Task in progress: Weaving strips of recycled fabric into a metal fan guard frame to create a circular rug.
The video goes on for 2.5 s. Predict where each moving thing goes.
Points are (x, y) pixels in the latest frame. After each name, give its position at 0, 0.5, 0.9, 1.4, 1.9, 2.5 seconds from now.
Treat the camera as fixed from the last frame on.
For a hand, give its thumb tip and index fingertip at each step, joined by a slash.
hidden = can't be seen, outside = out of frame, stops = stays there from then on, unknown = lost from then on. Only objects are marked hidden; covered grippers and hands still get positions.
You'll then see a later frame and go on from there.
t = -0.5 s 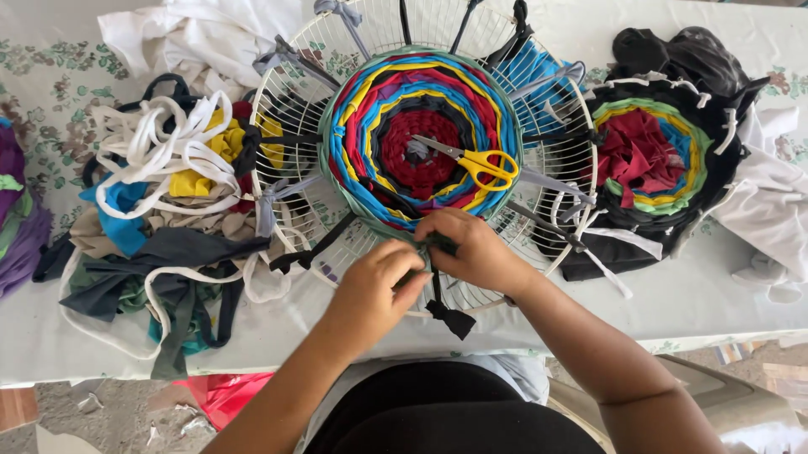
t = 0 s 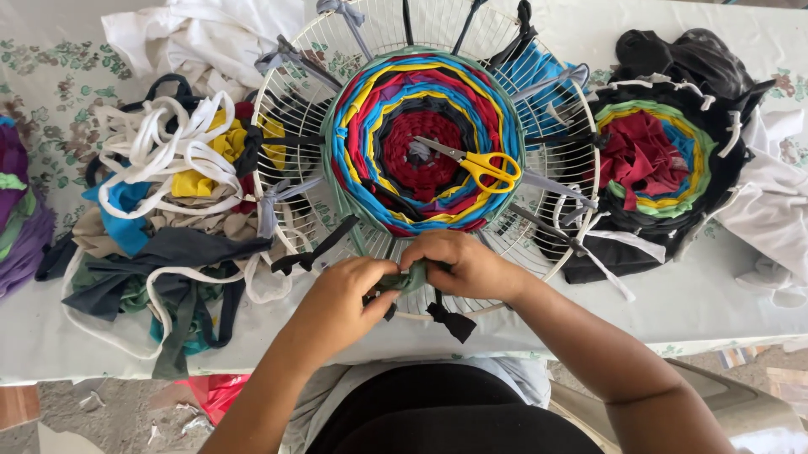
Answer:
green fabric strip: (404, 275) (397, 263) (381, 267) (369, 261) (378, 263) (362, 253)
left hand: (396, 296)/(394, 273) (313, 197)/(315, 185) (334, 188)/(332, 195) (323, 200)/(313, 197) (314, 204)/(314, 190) (321, 215)/(330, 207)
right hand: (429, 273)/(408, 266) (431, 275)/(417, 265) (403, 277)/(377, 266) (353, 257)/(360, 232) (370, 231)/(359, 223) (356, 258)/(365, 245)

